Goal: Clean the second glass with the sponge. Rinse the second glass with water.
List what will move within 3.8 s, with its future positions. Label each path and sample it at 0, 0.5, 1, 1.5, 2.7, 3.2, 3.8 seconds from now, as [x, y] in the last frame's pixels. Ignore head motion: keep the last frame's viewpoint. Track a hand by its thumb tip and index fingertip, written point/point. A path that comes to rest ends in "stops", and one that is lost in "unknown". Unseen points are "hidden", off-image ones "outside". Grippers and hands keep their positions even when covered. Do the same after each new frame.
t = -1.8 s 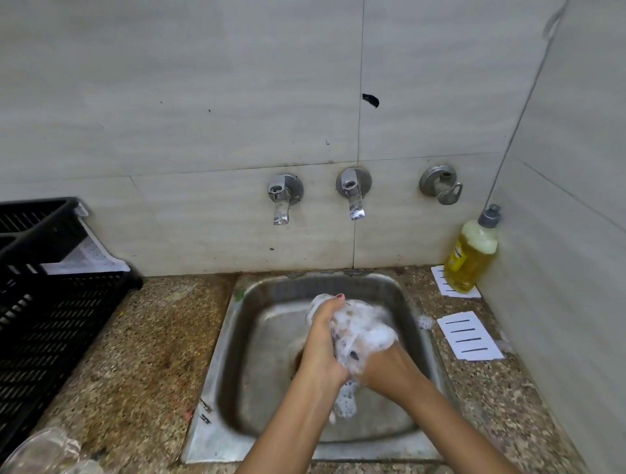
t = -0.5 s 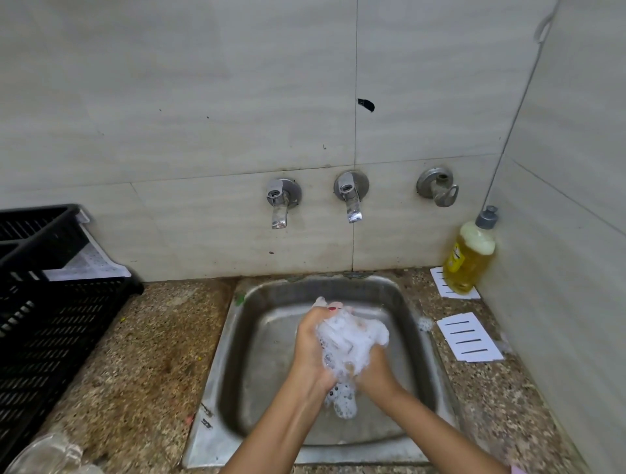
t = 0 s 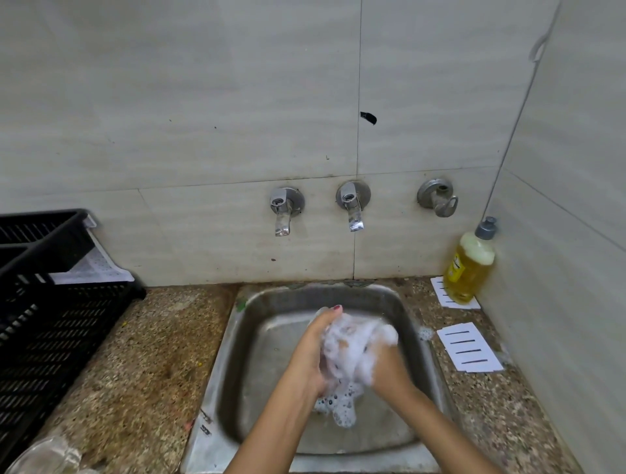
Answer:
clear glass mug: [337, 344] [338, 348] [317, 353] [320, 342] [359, 367] [340, 361] [343, 366]
dark scouring sponge: hidden [348, 358] [384, 335] [343, 358] [395, 367] [467, 329] [464, 345]
left hand: [353, 312]/[362, 327] [352, 322]/[357, 327] [351, 352]/[326, 343] [334, 343]/[337, 341] [367, 341]/[376, 331] [328, 326]/[352, 339] [337, 333]/[357, 344]
right hand: [377, 343]/[353, 365] [343, 335]/[332, 339] [363, 314]/[371, 310] [328, 361]/[315, 348] [377, 335]/[371, 342] [491, 315]/[496, 311] [475, 416]/[447, 394]

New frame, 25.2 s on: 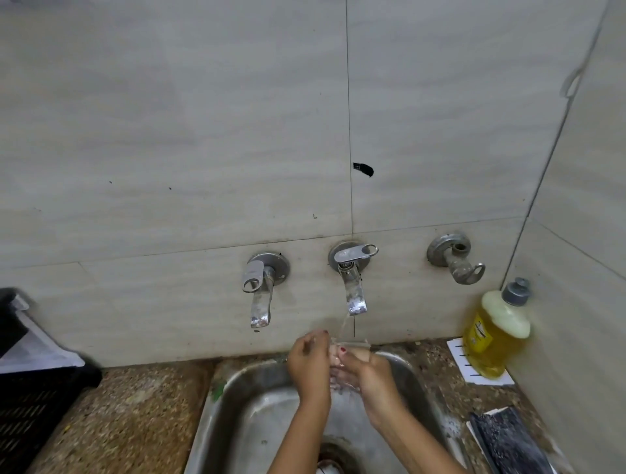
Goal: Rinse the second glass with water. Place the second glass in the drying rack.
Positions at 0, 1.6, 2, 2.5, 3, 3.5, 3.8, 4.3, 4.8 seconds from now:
clear glass mug: hidden hidden hidden hidden hidden [322, 373] [312, 389] [309, 460] outside
chrome tap lever: [356, 253] [356, 253] [356, 253] [356, 253] [356, 253] [350, 255] [348, 257] [344, 272] [344, 272]

